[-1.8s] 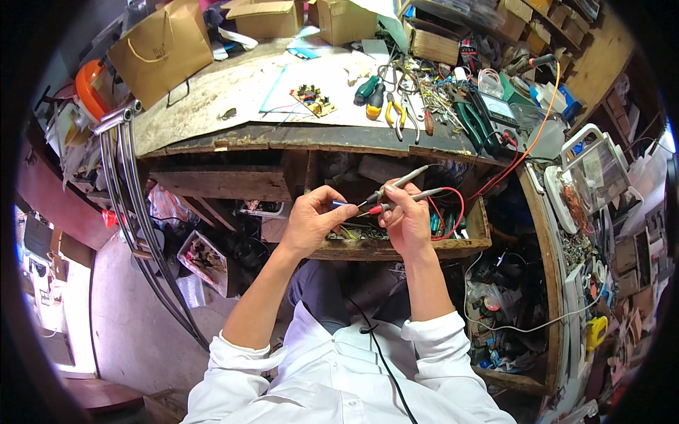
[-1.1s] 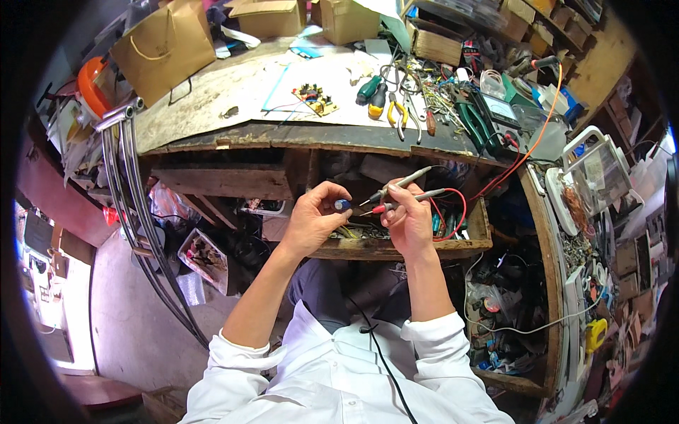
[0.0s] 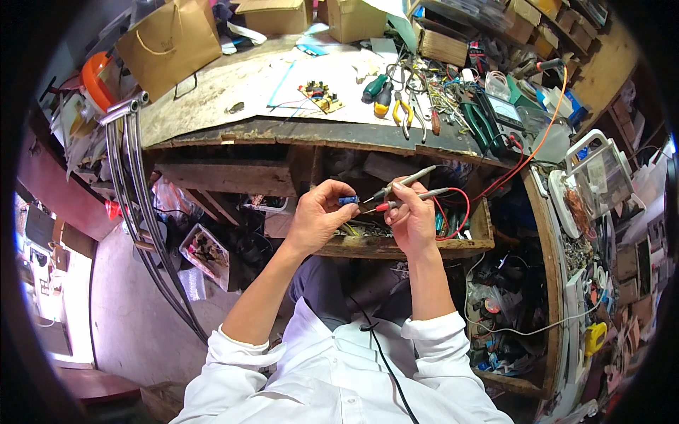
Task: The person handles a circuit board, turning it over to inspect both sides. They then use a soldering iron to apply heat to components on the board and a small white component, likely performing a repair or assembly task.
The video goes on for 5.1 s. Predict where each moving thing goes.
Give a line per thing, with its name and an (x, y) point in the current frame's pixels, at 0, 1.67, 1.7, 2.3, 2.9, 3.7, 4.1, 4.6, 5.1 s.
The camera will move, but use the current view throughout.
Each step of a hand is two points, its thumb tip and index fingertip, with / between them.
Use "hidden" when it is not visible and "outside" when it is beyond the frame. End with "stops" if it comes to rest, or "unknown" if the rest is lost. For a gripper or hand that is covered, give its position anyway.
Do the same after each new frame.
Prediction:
small blue capacitor: (348, 200) hidden hidden (279, 156) hidden hidden hidden hidden hidden
left hand: (354, 208)/(353, 195) (351, 194)/(356, 189) (351, 193)/(356, 189) (283, 169)/(292, 156) (274, 165)/(270, 169) (224, 153)/(225, 139) (205, 159)/(203, 160) (218, 151)/(211, 139) (202, 157)/(198, 159)

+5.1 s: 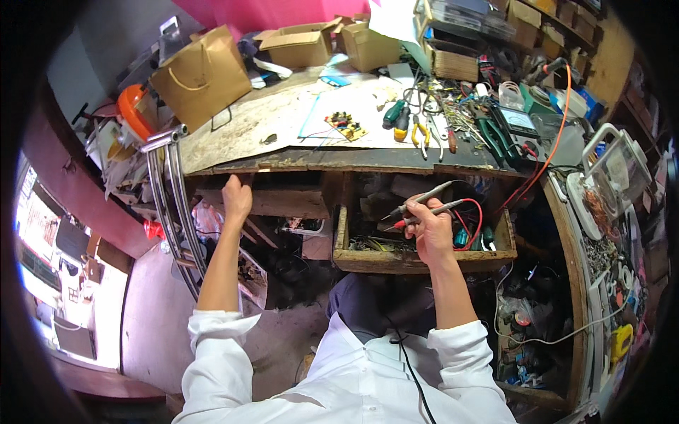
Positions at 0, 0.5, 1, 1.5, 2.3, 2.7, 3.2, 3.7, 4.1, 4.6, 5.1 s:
small white component: hidden (365, 209) (388, 210) (392, 216) (391, 219) (391, 216) (392, 217) (389, 216) stops
left hand: (242, 183)/(239, 185) (363, 216)/(358, 211) (387, 216)/(392, 199) (392, 224)/(396, 207) (394, 229)/(397, 211) (395, 228)/(396, 210) (393, 228)/(396, 209) (391, 228)/(392, 208) stops
right hand: (412, 202)/(411, 202) (428, 199)/(426, 200) (432, 198)/(428, 196) (426, 200)/(424, 199) (422, 200)/(422, 200) (427, 199)/(424, 199) (429, 199)/(427, 199) (429, 198)/(427, 199) (430, 199)/(427, 199) (422, 201)/(421, 200) (428, 200)/(426, 198)

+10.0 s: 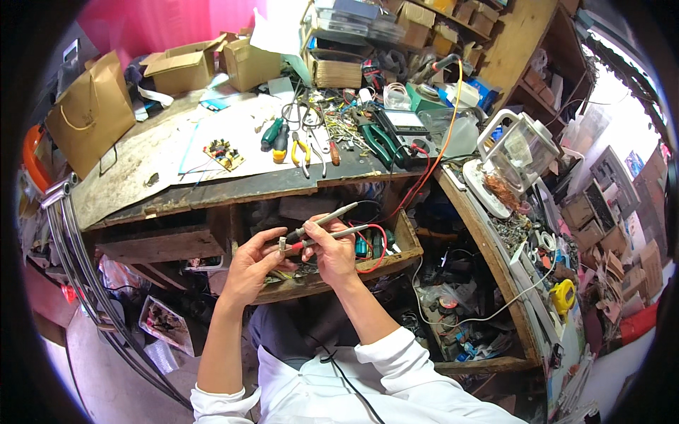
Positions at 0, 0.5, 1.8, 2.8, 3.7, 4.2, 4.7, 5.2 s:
small white component: (282, 245) (282, 247) (285, 246) (283, 246) (275, 251) (278, 247) (280, 245) (266, 242)
left hand: (282, 249)/(287, 233) (282, 254)/(288, 237) (286, 255)/(291, 235) (284, 257)/(289, 242) (287, 252)/(276, 250) (288, 251)/(277, 248) (282, 252)/(277, 248) (273, 244)/(270, 237)

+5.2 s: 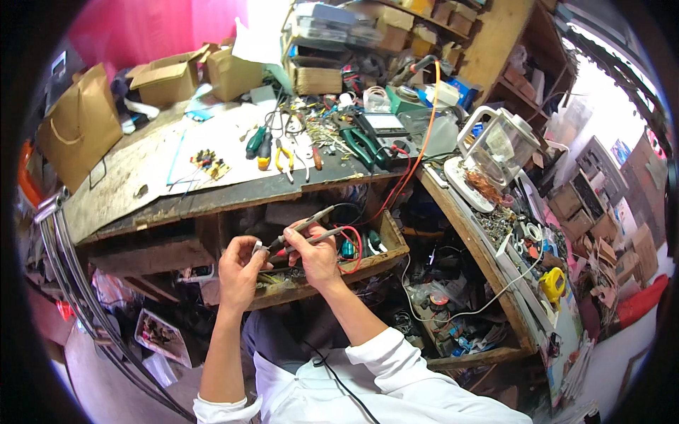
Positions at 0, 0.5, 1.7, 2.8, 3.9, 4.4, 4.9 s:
pair of red and black multimeter probes: (304, 233) (307, 233) (284, 227) (289, 224) stops
left hand: (265, 249)/(262, 242) (277, 250)/(272, 258) (258, 245)/(260, 246) (264, 245)/(265, 247) stops
right hand: (292, 229)/(292, 231) (291, 229)/(292, 235) (270, 247)/(274, 253) (410, 135)/(418, 137) (416, 138)/(417, 137) stops

